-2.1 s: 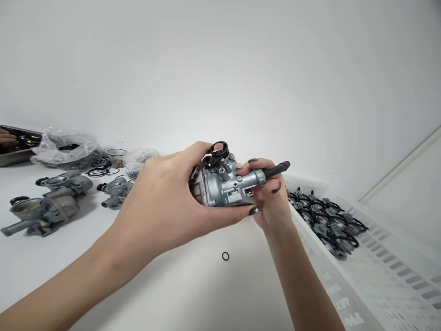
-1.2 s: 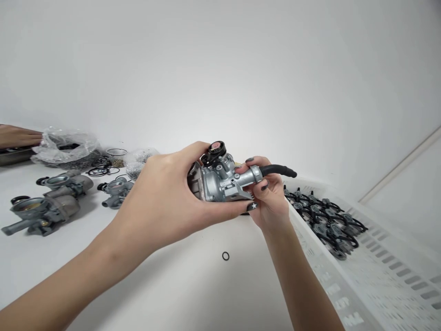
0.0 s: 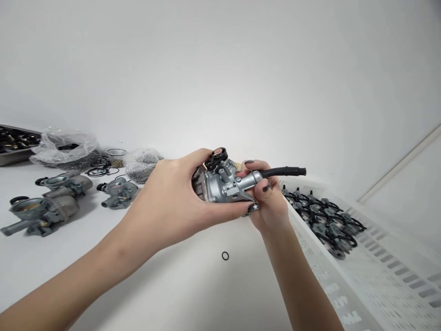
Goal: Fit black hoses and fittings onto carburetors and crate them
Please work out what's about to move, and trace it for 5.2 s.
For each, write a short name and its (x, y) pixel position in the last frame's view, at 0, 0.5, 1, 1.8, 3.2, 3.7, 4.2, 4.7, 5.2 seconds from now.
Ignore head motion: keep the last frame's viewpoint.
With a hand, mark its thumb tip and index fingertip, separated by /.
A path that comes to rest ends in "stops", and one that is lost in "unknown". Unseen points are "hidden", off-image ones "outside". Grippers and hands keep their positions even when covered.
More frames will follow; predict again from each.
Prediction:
grey metal carburetor: (222, 182) (222, 185) (224, 196) (227, 199) stops
metal cap with curved black rubber sleeve: (278, 172) (274, 167) (268, 159) (265, 158) (270, 154) (269, 154) (269, 156) (268, 155) (260, 154)
left hand: (249, 202)/(221, 165) (240, 201)/(225, 178) (248, 185)/(245, 183) (252, 175)/(248, 201) (246, 175)/(242, 198) (249, 180)/(245, 180) (249, 181)/(244, 181) (251, 175)/(252, 196) (232, 167)/(242, 190)
right hand: (260, 180)/(245, 168) (264, 180)/(247, 168) (265, 177)/(250, 167) (260, 169)/(246, 162) (258, 170)/(246, 162) (260, 169)/(243, 157) (262, 171)/(245, 162) (271, 167)/(248, 165) (262, 166)/(252, 171)

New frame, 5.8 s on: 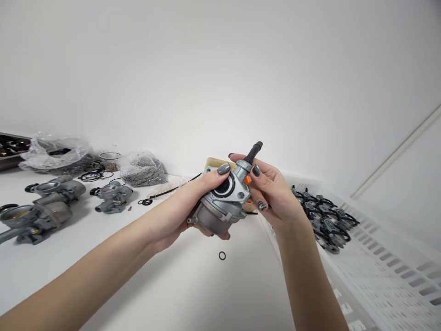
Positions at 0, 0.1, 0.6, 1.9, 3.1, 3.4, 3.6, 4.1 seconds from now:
grey metal carburetor: (220, 200) (221, 200) (222, 199) (223, 198) (221, 197) (220, 193) stops
metal cap with curved black rubber sleeve: (251, 156) (251, 157) (257, 159) (258, 157) (258, 160) (259, 161) (265, 162) (257, 153)
left hand: (230, 170)/(234, 199) (231, 169)/(235, 198) (240, 180)/(236, 190) (237, 178)/(238, 186) (242, 190)/(235, 181) (235, 195)/(231, 179) (242, 199)/(229, 182) (237, 187)/(229, 174)
right hand: (248, 167)/(230, 159) (247, 166)/(231, 162) (241, 166)/(229, 161) (246, 173)/(233, 161) (248, 175)/(236, 170) (247, 176)/(237, 169) (249, 178)/(238, 169) (246, 164)/(236, 156)

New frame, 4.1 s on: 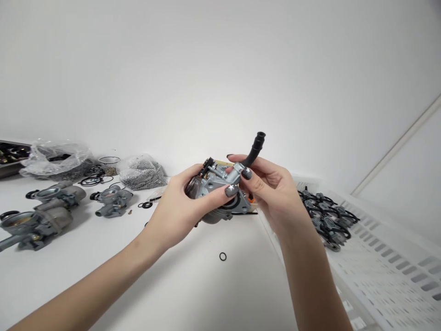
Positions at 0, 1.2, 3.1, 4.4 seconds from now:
grey metal carburetor: (217, 191) (217, 184) (222, 176) (159, 164)
metal cap with curved black rubber sleeve: (253, 154) (225, 147) (234, 141) (131, 128)
long thin black hose: hidden (236, 213) (236, 213) (231, 220)
left hand: (234, 188)/(227, 176) (214, 169)/(218, 175) (206, 158)/(220, 160) (135, 148)/(162, 146)
right hand: (242, 166)/(232, 158) (235, 161)/(226, 148) (223, 175)/(232, 148) (221, 212)/(216, 212)

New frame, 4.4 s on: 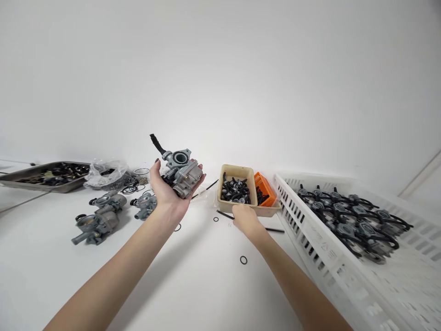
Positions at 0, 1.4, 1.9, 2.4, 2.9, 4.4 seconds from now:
grey metal carburetor: (181, 173) (196, 180) (199, 181) (198, 181) (199, 182) (204, 186)
metal cap with curved black rubber sleeve: (158, 146) (180, 148) (185, 150) (186, 148) (187, 151) (201, 152)
long thin black hose: (249, 223) (279, 164) (286, 210) (280, 220) (279, 204) (226, 183)
left hand: (161, 161)/(182, 158) (180, 164)/(195, 163) (183, 164)/(193, 168) (182, 163)/(188, 172) (185, 165)/(192, 174) (181, 157)/(200, 175)
right hand: (239, 215)/(234, 215) (240, 171)/(240, 178) (224, 187)/(229, 208) (220, 189)/(210, 174) (222, 187)/(221, 195) (217, 189)/(225, 184)

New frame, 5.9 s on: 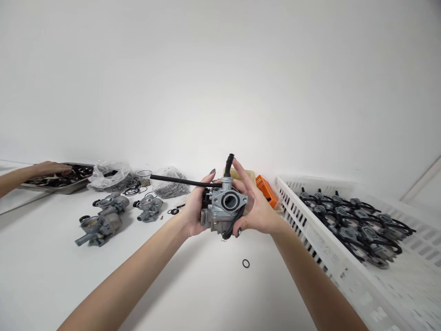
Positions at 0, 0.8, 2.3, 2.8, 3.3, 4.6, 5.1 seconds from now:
grey metal carburetor: (223, 206) (211, 188) (209, 187) (216, 191) stops
metal cap with curved black rubber sleeve: (228, 167) (211, 156) (205, 155) (215, 160) (217, 162) (208, 156) (211, 158)
long thin black hose: (214, 186) (220, 199) (223, 189) (222, 194) stops
left hand: (215, 173)/(226, 187) (216, 173)/(207, 166) (211, 170)/(204, 170) (218, 175)/(211, 173) stops
right hand: (235, 236)/(233, 159) (241, 181)/(237, 181) (239, 192)/(229, 191) (225, 199)/(225, 167) (226, 197)/(224, 171) (226, 196)/(223, 168) (227, 195)/(225, 173)

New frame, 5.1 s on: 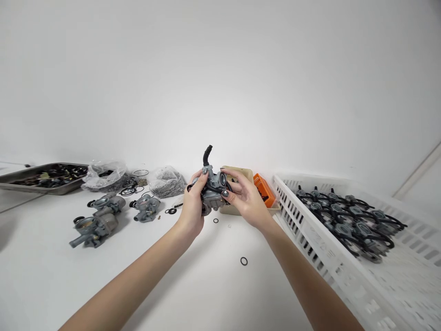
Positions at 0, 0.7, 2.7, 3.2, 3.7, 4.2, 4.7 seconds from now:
grey metal carburetor: (213, 189) (216, 191) (215, 191) (338, 33) outside outside (386, 228)
metal cap with curved black rubber sleeve: (207, 156) (211, 157) (215, 159) hidden outside (406, 205) hidden
long thin black hose: (216, 191) (219, 194) (217, 192) (355, 26) outside hidden hidden
left hand: (208, 172)/(210, 172) (205, 168)/(218, 172) (189, 173)/(202, 166) (186, 162)/(202, 157) (205, 163)/(208, 167) (226, 175)/(223, 181) (235, 184)/(232, 193)
right hand: (222, 193)/(221, 172) (234, 179)/(229, 167) (216, 202)/(221, 172) (318, 63)/outside outside outside/(434, 205) (400, 238)/(384, 216)

